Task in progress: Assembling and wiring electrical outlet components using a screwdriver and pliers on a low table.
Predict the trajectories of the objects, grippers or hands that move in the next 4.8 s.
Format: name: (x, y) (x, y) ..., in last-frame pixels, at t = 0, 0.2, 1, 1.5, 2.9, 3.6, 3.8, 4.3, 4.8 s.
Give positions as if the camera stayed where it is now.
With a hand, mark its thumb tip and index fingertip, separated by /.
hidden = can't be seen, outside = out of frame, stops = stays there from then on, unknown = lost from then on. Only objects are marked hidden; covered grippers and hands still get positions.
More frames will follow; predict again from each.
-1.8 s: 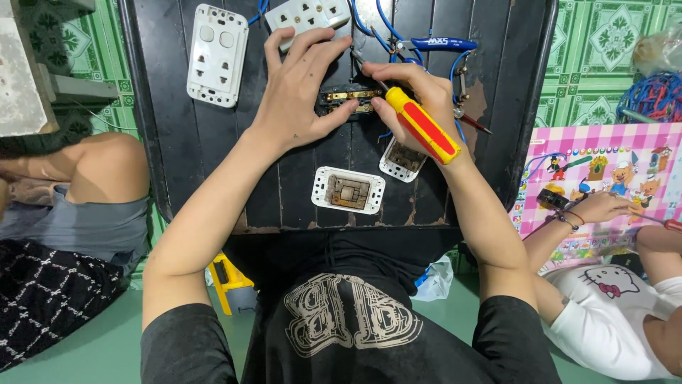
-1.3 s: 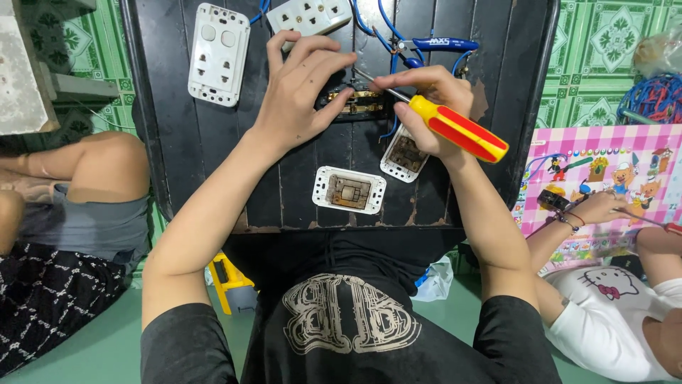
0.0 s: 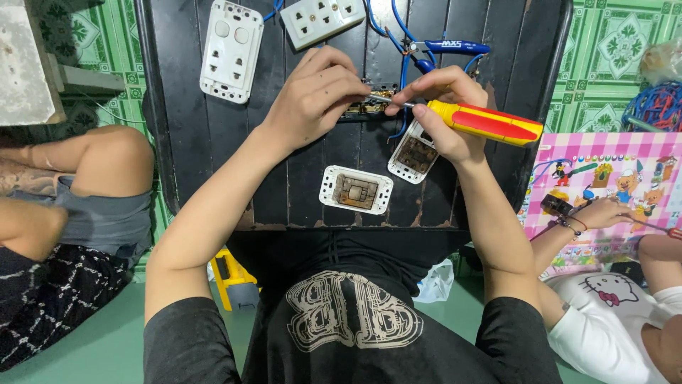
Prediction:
yellow and red screwdriver: (471, 119) (471, 119) (452, 118) (435, 127) (387, 83) (368, 64) (392, 43) (391, 77) (388, 70)
black socket base with brass contacts: (367, 103) (367, 103) (368, 103) (368, 104) (344, 102) (344, 102) (349, 100) (346, 101) (343, 100)
left hand: (362, 88)/(366, 87) (363, 97)/(366, 91) (363, 128)/(373, 91) (359, 117)/(370, 86) (360, 118)/(367, 68) (358, 118)/(359, 76) (354, 113)/(364, 61) (361, 113)/(360, 44) (363, 108)/(363, 46)
right hand: (412, 106)/(414, 88) (411, 106)/(416, 89) (385, 109)/(405, 96) (375, 115)/(394, 99) (347, 93)/(356, 83) (354, 87)/(356, 86) (354, 81)/(355, 77) (352, 91)/(349, 74) (346, 92)/(347, 82)

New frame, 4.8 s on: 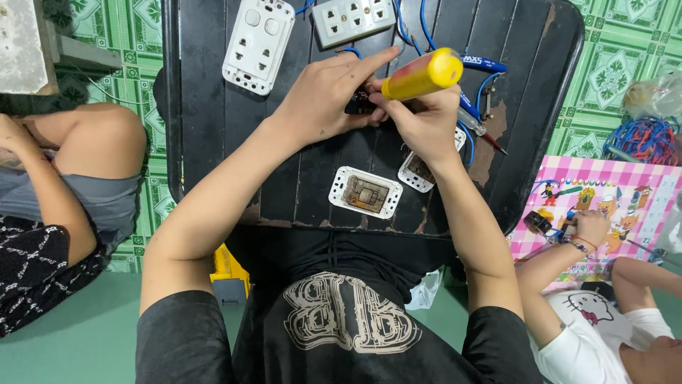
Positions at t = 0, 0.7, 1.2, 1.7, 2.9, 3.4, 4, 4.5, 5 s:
yellow and red screwdriver: (417, 78) (411, 78) (399, 78) (399, 84) (400, 84) (406, 76) (417, 72) (401, 73) (411, 68)
black socket base with brass contacts: (365, 102) (366, 102) (365, 103) (368, 102) (382, 103) (379, 104) (383, 103) (383, 104) (386, 110)
left hand: (382, 112)/(393, 51) (376, 119)/(391, 52) (370, 117)/(392, 54) (375, 115)/(392, 52) (377, 122)/(394, 54) (378, 117)/(392, 54) (377, 110)/(394, 55) (375, 119)/(388, 58) (369, 131)/(392, 75)
right hand: (372, 95)/(374, 85) (378, 95)/(372, 82) (383, 94)/(374, 102) (379, 91)/(379, 93) (381, 94)/(382, 87) (380, 95)/(375, 87) (389, 94)/(376, 77) (383, 91)/(378, 87) (389, 90)/(385, 90)

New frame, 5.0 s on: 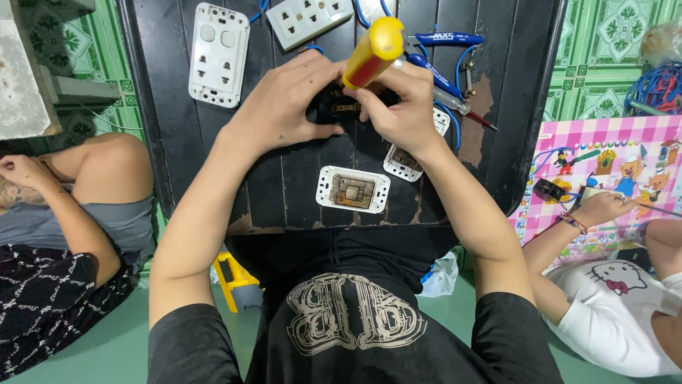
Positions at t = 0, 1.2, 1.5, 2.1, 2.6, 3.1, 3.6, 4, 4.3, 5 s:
yellow and red screwdriver: (370, 58) (385, 62) (440, 47) (411, 78) (433, 35) (432, 36) (421, 47) (416, 69) (383, 77) (390, 56)
short yellow wire: hidden (308, 66) (326, 72) (343, 93) (358, 92) (355, 79) (356, 76) (354, 73) (349, 74) (352, 69)
left hand: (343, 127)/(354, 67) (296, 60)/(287, 59) (311, 64)/(307, 64) (324, 79)/(326, 79) (341, 102)/(342, 96) (344, 95)/(335, 86) (344, 89)/(337, 81) (342, 82)/(335, 77) stops
right hand: (352, 83)/(347, 84) (347, 86)/(348, 82) (385, 73)/(381, 73) (357, 91)/(359, 91) (370, 71)/(373, 74) (374, 73)/(371, 61) (362, 79)/(365, 76) (359, 86)/(366, 76) (358, 83)/(387, 106) (362, 77)/(367, 74)

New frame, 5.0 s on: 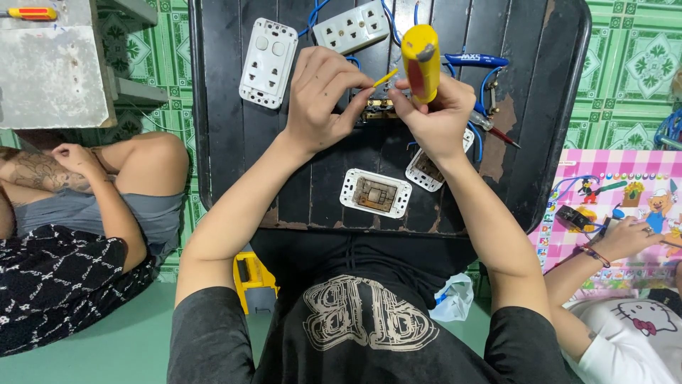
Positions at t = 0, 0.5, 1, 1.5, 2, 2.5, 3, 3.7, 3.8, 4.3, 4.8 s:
yellow and red screwdriver: (421, 68) (408, 68) (435, 40) (386, 84) (392, 74) stops
short yellow wire: (386, 78) (385, 82) (345, 44) (354, 60) (364, 73) (378, 99) (380, 109) (370, 107) (366, 106) stops
clear and red tester screwdriver: (488, 126) (488, 126) (477, 123) (467, 120) (459, 118) (516, 79) (445, 75) (423, 91) (414, 99) (406, 111) (407, 111)
left hand: (373, 87)/(368, 83) (379, 91)/(371, 85) (336, 54)/(335, 59) (336, 57)/(345, 56) (360, 79)/(361, 67) (372, 90)/(382, 84) (378, 105)/(379, 94) (366, 100)/(367, 93) (362, 100)/(366, 93) (362, 109)/(359, 104) (364, 113)/(364, 95)
right hand: (392, 88)/(397, 86) (391, 86)/(399, 94) (438, 70)/(444, 59) (421, 92)/(415, 69) (468, 132)/(469, 120) (526, 79)/(532, 28) (456, 73)/(469, 56) (424, 89)/(449, 86) (409, 107)/(437, 105) (405, 113)/(399, 109) (408, 112)/(401, 110)

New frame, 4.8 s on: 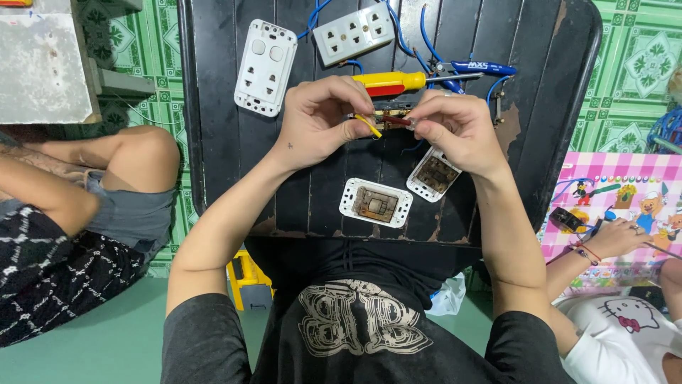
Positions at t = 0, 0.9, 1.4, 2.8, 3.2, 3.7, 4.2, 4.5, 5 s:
short yellow wire: (370, 126) (375, 130) (377, 128) (374, 116) (368, 107) (372, 103) (376, 107) (369, 94) (377, 91)
clear and red tester screwdriver: (413, 124) (419, 113) (417, 108) (429, 111) (429, 108) (431, 104) stops
left hand: (370, 128)/(369, 109) (378, 130)/(379, 115) (377, 126)/(375, 114) (372, 119)/(368, 105) (368, 113)/(352, 102) (367, 107)/(365, 98) (375, 112)/(369, 104) (370, 102)/(366, 83) (364, 94)/(371, 85)
right hand: (413, 122)/(405, 119) (409, 116)/(410, 103) (411, 109)/(414, 100) (430, 116)/(421, 106) (431, 110)/(425, 100) (427, 106)/(423, 96) (427, 109)/(424, 97) (422, 106)/(425, 93) (421, 106)/(422, 93)

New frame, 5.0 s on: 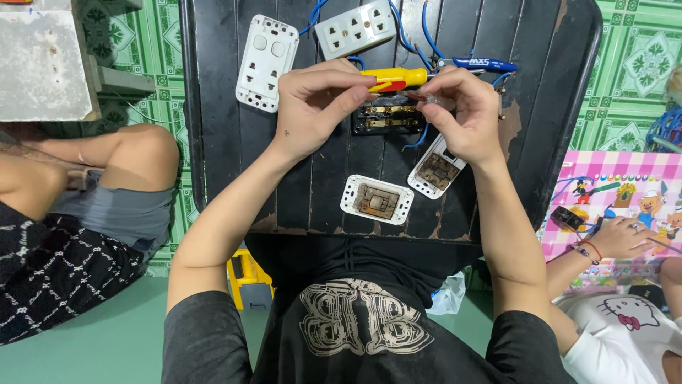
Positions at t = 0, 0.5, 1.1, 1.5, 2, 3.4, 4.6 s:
short yellow wire: (379, 87) (379, 88) (382, 104) (386, 111) (385, 116) (388, 134) (388, 157)
clear and red tester screwdriver: (432, 100) (432, 97) (435, 93) (430, 102) (429, 103) (421, 128) (412, 149)
left hand: (366, 91)/(373, 82) (367, 94)/(375, 81) (373, 102)/(384, 79) (375, 108)/(391, 92) (375, 109)/(399, 100) (384, 118)/(396, 104) (393, 143)/(408, 133)
right hand: (422, 103)/(423, 91) (426, 101)/(428, 88) (435, 94)/(436, 82) (428, 102)/(424, 96) (427, 105)/(423, 97) (415, 135)/(410, 126) (386, 160)/(401, 155)

